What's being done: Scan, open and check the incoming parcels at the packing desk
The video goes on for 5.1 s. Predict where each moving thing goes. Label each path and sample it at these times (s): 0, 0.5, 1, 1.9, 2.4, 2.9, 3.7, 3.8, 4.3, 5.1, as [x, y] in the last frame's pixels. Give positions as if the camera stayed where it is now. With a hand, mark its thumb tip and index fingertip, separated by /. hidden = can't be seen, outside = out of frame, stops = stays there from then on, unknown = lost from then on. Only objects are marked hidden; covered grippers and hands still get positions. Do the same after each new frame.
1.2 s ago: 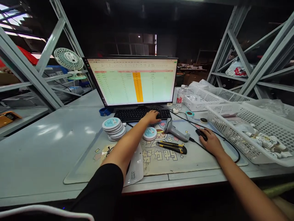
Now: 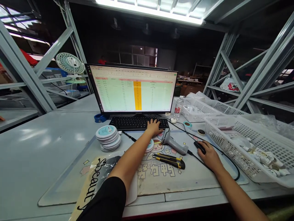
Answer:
gray barcode scanner: [172, 142] [172, 142] [172, 142] [172, 142] [172, 142] [172, 142] [168, 143] [168, 143] [168, 141] [163, 152]
black computer mouse: [200, 147] [200, 147] [200, 147] [200, 147] [199, 148] [199, 150] [200, 155] stops
small bottle with white cap: hidden hidden hidden hidden hidden hidden hidden hidden [60, 137] [124, 151]
left hand: [163, 130]/[160, 122] [163, 131]/[159, 123] [163, 131]/[160, 123] [162, 131]/[159, 123] [172, 119]/[168, 113] outside/[210, 207] [108, 137]/[109, 133] [108, 136]/[109, 133] [53, 139]/[69, 138] [120, 162]/[132, 146]

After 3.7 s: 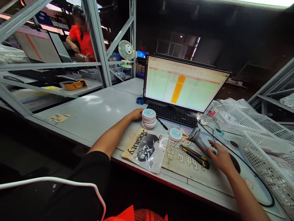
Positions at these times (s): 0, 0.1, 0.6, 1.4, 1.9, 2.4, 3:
clear and yellow Sbeauty pouch: [146, 149] [146, 149] [146, 149] [146, 149] [146, 149] [146, 149] [145, 160]
gray barcode scanner: [199, 140] [198, 140] [197, 139] [213, 146] [203, 137] [199, 138] [205, 144]
small bottle with white cap: hidden hidden [124, 107] [168, 132] [135, 123] [126, 127] [128, 128]
left hand: [146, 117]/[147, 114] [147, 116]/[147, 114] [123, 107]/[129, 109] [168, 139]/[175, 131] [141, 131]/[138, 127] [131, 132]/[127, 128] [137, 200]/[150, 163]
right hand: [207, 146]/[207, 141] [204, 146]/[204, 141] [198, 144]/[201, 138] [215, 151]/[202, 153] [202, 142]/[204, 139] [193, 140]/[195, 133] [159, 187]/[157, 168]

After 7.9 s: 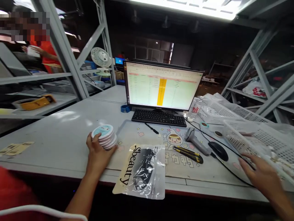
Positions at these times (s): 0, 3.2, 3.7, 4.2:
left hand: [116, 146]/[101, 133] [149, 121]/[144, 116] [148, 121]/[142, 115] [149, 122]/[145, 118]

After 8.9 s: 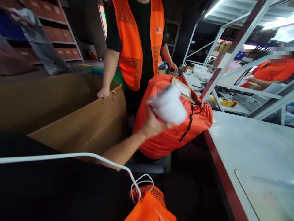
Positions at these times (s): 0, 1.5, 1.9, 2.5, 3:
large open cardboard box: [69, 117] hidden [95, 111] [102, 106] [102, 106]
orange drawstring sack: [177, 126] [177, 126] [177, 126] [159, 126] [160, 126]

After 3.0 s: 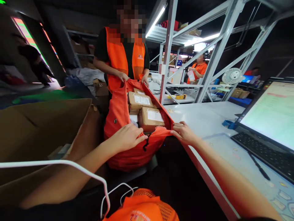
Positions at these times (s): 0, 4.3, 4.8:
orange drawstring sack: [136, 135] [172, 124] [172, 124]
small taped cardboard parcel: [152, 118] [253, 149] [251, 155]
left hand: [146, 137]/[140, 138] [242, 150]/[226, 128] unknown
right hand: [169, 131]/[172, 135] outside outside

